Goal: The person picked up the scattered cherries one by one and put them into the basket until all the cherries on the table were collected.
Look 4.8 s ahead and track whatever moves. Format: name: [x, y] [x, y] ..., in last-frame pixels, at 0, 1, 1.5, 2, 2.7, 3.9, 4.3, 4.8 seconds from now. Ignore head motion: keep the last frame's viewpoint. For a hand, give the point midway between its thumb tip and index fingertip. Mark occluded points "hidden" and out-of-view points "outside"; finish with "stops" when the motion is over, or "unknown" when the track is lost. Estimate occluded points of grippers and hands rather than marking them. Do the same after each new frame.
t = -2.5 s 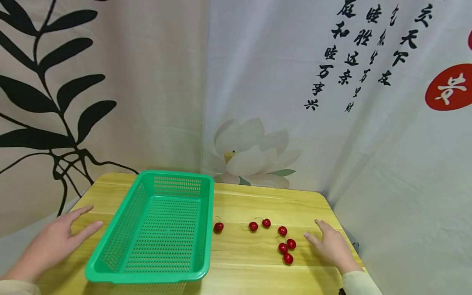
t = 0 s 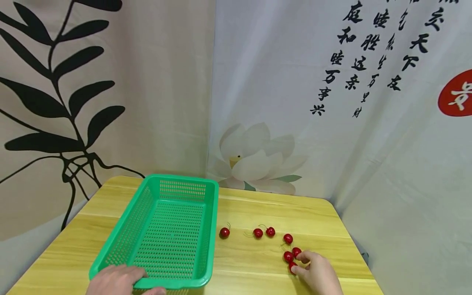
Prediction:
red cherry: [293, 267] [293, 267] [292, 267] [293, 267] [293, 266] [285, 259] [276, 264] [273, 258]
right hand: [291, 265] [287, 267] [284, 267] [285, 267] [286, 266] [277, 257] [270, 262] [265, 257]

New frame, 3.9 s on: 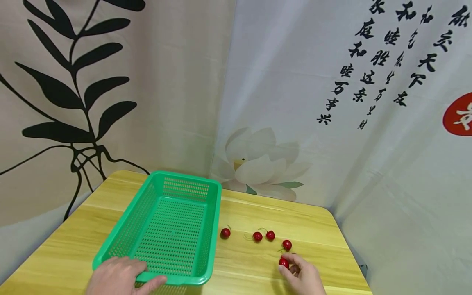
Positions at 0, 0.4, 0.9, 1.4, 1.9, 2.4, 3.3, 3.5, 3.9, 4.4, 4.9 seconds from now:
red cherry: [284, 264] [275, 268] [272, 262] [266, 258] [258, 252] [237, 241] [196, 231] [189, 233] [184, 237] [185, 240] [186, 242]
right hand: [276, 261] [269, 266] [264, 261] [259, 256] [250, 250] [229, 240] [189, 230] [183, 234] [177, 237] [180, 242] [183, 243]

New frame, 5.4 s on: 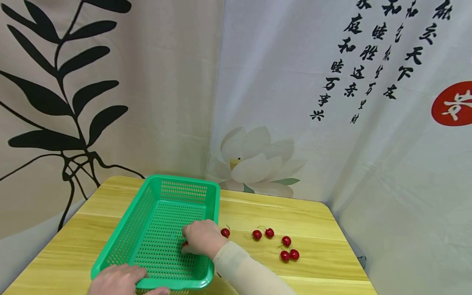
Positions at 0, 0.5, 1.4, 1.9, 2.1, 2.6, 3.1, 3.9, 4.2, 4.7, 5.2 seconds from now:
right hand: [183, 247] [179, 244] [173, 236] [185, 221] [206, 224] [282, 234] [293, 244] [288, 252] [288, 253] stops

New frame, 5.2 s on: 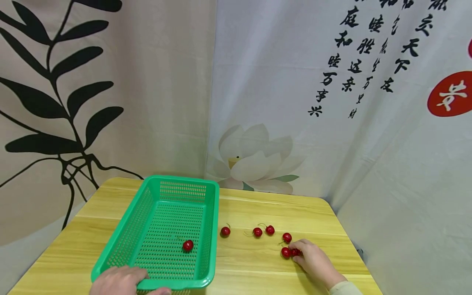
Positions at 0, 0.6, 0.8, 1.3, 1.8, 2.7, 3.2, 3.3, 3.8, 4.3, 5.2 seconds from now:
red cherry: [295, 252] [296, 251] [298, 250] [297, 243] [282, 234] [223, 226] [194, 236] [192, 237] [186, 244] [184, 249] [184, 253]
right hand: [287, 253] [288, 251] [290, 251] [289, 243] [273, 235] [215, 228] [187, 238] [184, 239] [177, 247] [175, 252] [177, 256]

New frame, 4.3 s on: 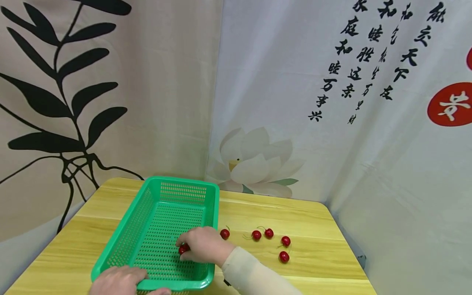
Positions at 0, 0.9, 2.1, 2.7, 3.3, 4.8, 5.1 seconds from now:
red cherry: [184, 250] [184, 254] hidden [187, 259] stops
right hand: [175, 253] [176, 257] [173, 251] [207, 224] [282, 232] [276, 254] [274, 256]

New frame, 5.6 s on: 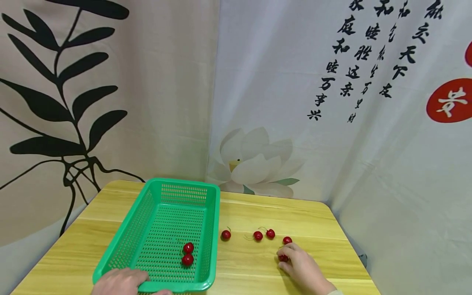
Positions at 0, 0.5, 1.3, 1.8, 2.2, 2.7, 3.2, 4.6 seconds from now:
red cherry: [283, 258] [284, 259] [284, 259] [284, 259] [284, 258] [285, 257] [271, 241] [177, 260]
right hand: [275, 259] [276, 259] [277, 259] [276, 259] [277, 259] [277, 258] [263, 243] [167, 264]

